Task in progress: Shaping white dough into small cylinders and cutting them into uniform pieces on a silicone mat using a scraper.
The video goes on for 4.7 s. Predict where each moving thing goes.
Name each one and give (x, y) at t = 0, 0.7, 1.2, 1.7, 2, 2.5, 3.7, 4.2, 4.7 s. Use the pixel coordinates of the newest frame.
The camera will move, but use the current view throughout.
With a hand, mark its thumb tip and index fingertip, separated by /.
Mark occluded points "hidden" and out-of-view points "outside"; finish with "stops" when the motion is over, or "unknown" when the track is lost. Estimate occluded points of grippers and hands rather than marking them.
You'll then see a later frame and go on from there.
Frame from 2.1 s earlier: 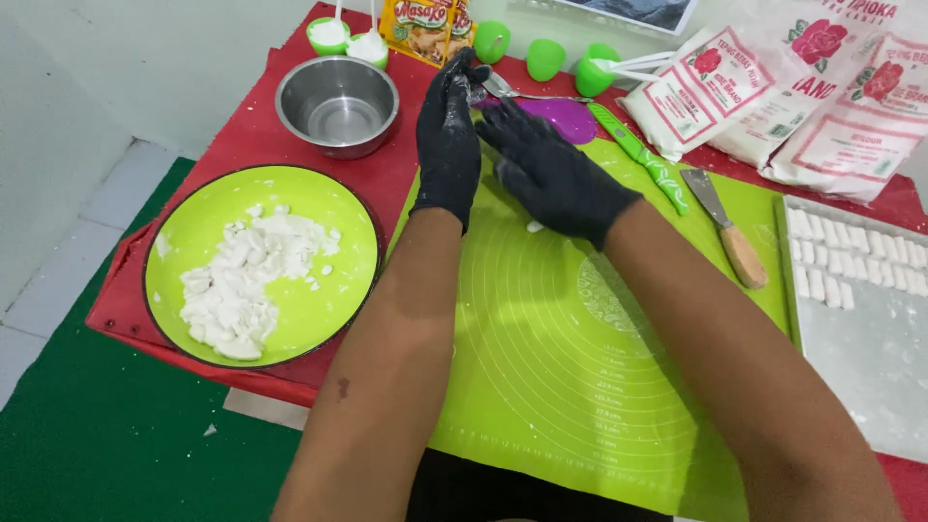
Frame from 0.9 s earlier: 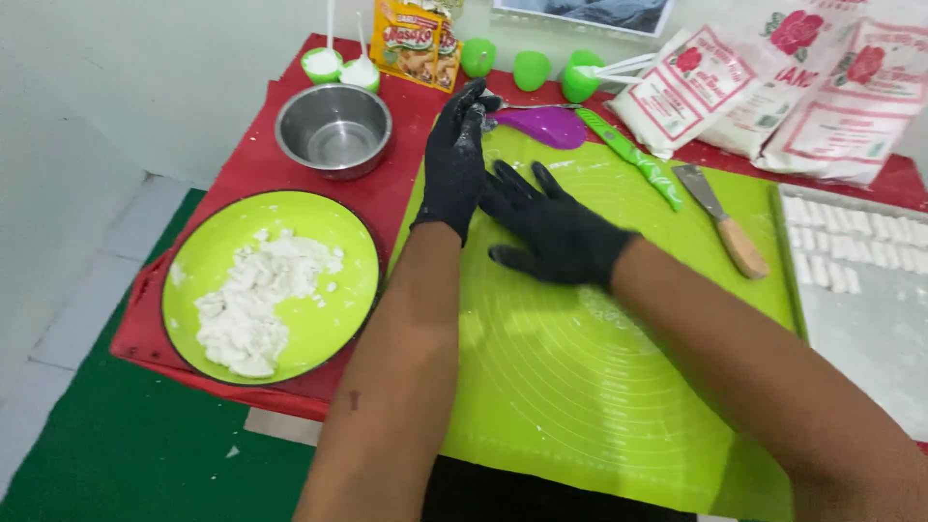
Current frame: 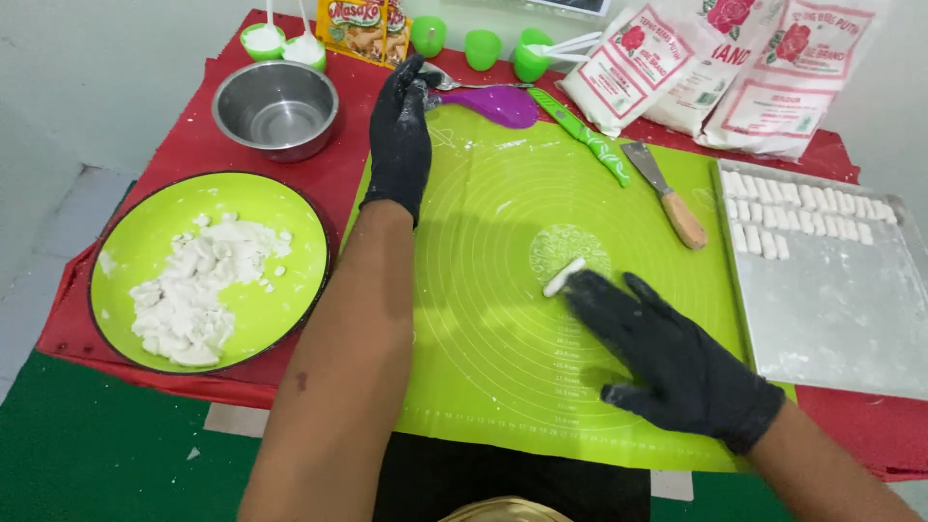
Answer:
white dough cylinder: (564, 277) hidden hidden (532, 256) hidden hidden hidden hidden (507, 229)
left hand: (411, 85)/(419, 60) (401, 79)/(403, 53) (417, 83)/(420, 60) (432, 92)/(438, 70) (423, 86)/(429, 61) (391, 82)/(391, 54) (403, 82)/(410, 56) (406, 84)/(407, 54) (415, 82)/(423, 59)
right hand: (599, 392)/(570, 300) (421, 184)/(399, 133) (489, 284)/(471, 208) (556, 335)/(553, 243) (459, 250)/(440, 187) (454, 219)/(432, 156) (421, 202)/(400, 156) (501, 308)/(478, 223) (640, 248)/(655, 185)

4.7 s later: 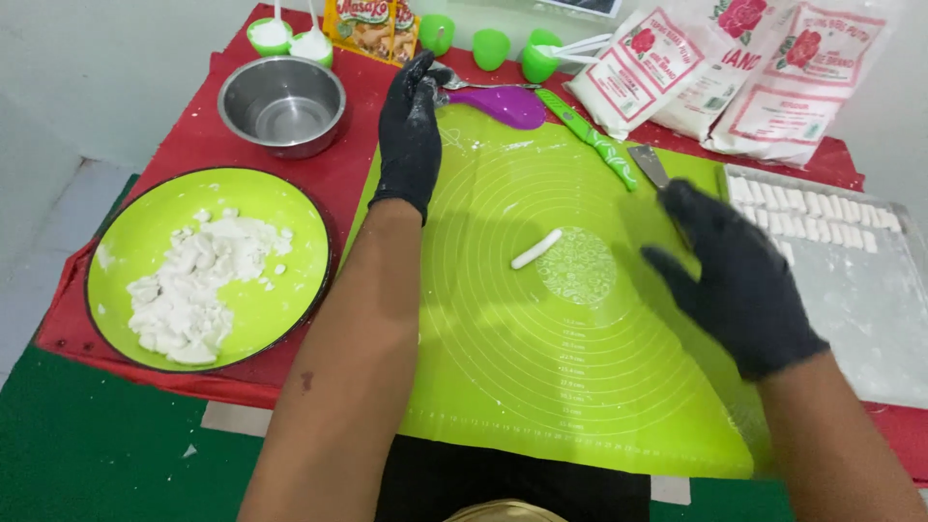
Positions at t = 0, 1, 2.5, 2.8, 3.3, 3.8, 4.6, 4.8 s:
left hand: (422, 81)/(431, 57) (418, 75)/(423, 47) (405, 67)/(409, 33) (393, 55)/(392, 16) (434, 77)/(443, 51) (516, 149)/(524, 136) (511, 163)/(514, 147) (510, 162)/(515, 148)
right hand: (648, 253)/(664, 190) (451, 232)/(429, 176) (458, 231)/(434, 170) (426, 174)/(402, 110) (585, 172)/(594, 128) (660, 213)/(671, 190) (672, 148)/(691, 122) (638, 157)/(645, 151)

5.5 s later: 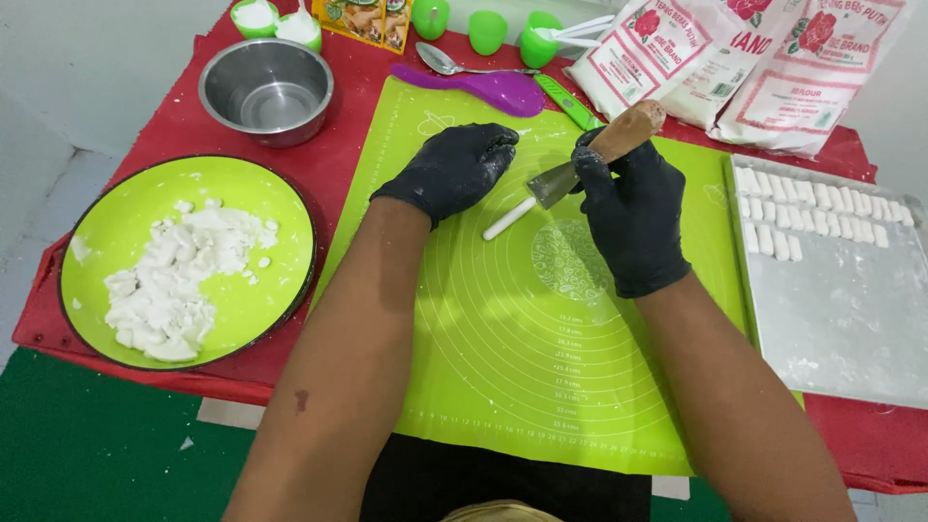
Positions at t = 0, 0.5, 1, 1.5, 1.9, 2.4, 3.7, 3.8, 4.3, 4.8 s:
metal scraper with wooden handle: (594, 154) (589, 155) (587, 155) (585, 154) (587, 154) (589, 153) (657, 136) (665, 136) (664, 130) (673, 132)
small white dough offcut: hidden hidden hidden hidden hidden hidden (576, 181) (576, 178) (547, 144) hidden
left hand: (508, 144)/(514, 143) (510, 144)/(514, 144) (510, 144)/(514, 144) (510, 145)/(514, 146) (510, 145)/(512, 146) (509, 144)/(513, 144) (510, 144)/(515, 141) (519, 145)/(524, 135) (558, 162)/(561, 141) (514, 59)/(524, 49)
right hand: (587, 155)/(591, 147) (580, 155)/(584, 142) (581, 154)/(585, 141) (578, 156)/(583, 145) (581, 155)/(585, 145) (584, 153)/(588, 136) (666, 117)/(659, 125) (681, 115)/(668, 127) (700, 115)/(671, 141) (693, 115)/(664, 117)

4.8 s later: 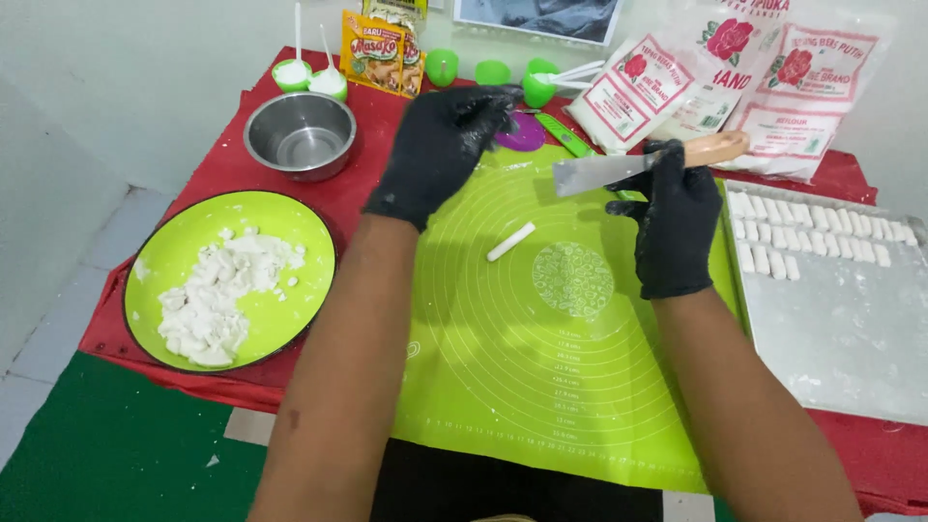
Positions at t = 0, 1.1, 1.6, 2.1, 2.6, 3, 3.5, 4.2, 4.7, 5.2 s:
metal scraper with wooden handle: (652, 162) (626, 172) (622, 174) (619, 177) (606, 189) (603, 189) (541, 207) (530, 214) (525, 215) (511, 219)
left hand: (506, 106)/(515, 97) (277, 274)/(294, 258) (281, 285)/(296, 256) (329, 250)/(322, 216) (503, 106)/(521, 98) (500, 162)/(509, 150) stops
right hand: (672, 147)/(648, 150) (632, 159)/(622, 158) (629, 164)/(618, 160) (618, 171)/(616, 166) (598, 185)/(602, 184) (596, 185)/(601, 182) (535, 207)/(536, 201) (521, 213)/(529, 201) (515, 216)/(526, 203) (501, 224)/(512, 216)

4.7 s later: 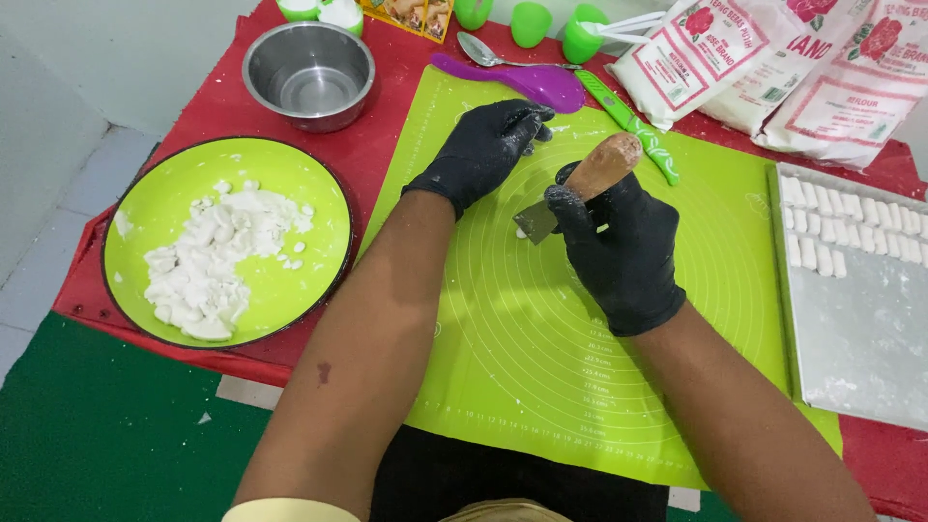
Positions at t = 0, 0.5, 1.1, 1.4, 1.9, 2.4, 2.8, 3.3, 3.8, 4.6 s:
metal scraper with wooden handle: (576, 188) (557, 192) (559, 190) (587, 179) (717, 139) (744, 135) (677, 207) (656, 215) (626, 226) (626, 226)
small white dough offcut: (521, 233) (521, 233) (512, 246) (506, 251) (506, 251) (506, 251) (506, 251) (506, 251) hidden hidden
left hand: (543, 117)/(552, 116) (544, 118)/(550, 116) (545, 117)/(551, 114) (546, 110)/(551, 101) (600, 157)/(605, 148) (582, 168)/(594, 147) (553, 147)/(548, 130) (534, 131)/(530, 125) (526, 119)/(528, 123) (509, 101)/(515, 99)
right hand: (564, 189)/(576, 174) (545, 196)/(557, 189) (554, 188)/(554, 190) (586, 161)/(578, 174) (753, 119)/(713, 132) (773, 119)/(729, 121) (665, 171)/(661, 206) (568, 221)/(572, 187) (533, 289)/(501, 270) (521, 163)/(527, 159)

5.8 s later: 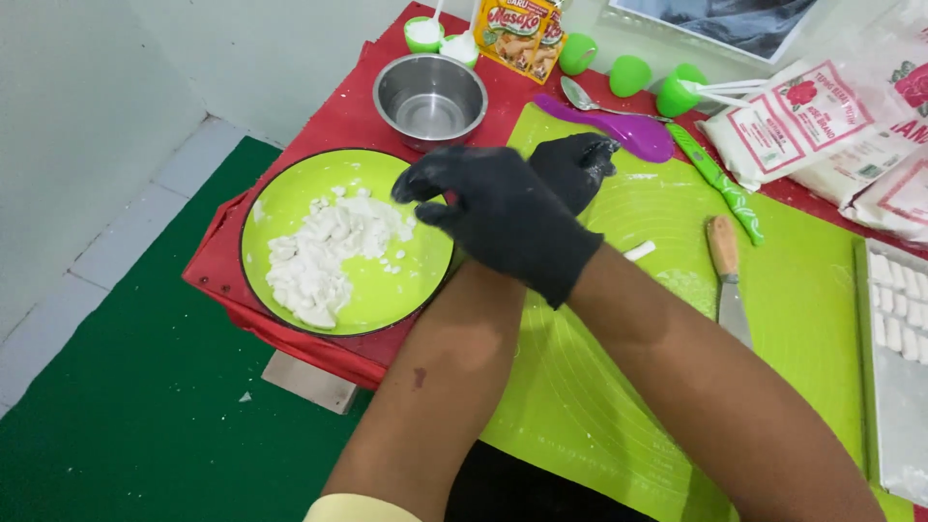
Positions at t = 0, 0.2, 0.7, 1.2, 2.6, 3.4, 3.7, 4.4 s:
metal scraper with wooden handle: (729, 283) (729, 283) (738, 286) (782, 264) (715, 230) (691, 218) stops
left hand: (613, 153)/(609, 146) (598, 164)/(604, 153) (620, 173)/(620, 160) stops
right hand: (408, 204)/(413, 193) (519, 158)/(510, 144) (722, 253)/(756, 235) (770, 230)/(788, 216) (700, 226)/(701, 222) (668, 217)/(676, 221) stops

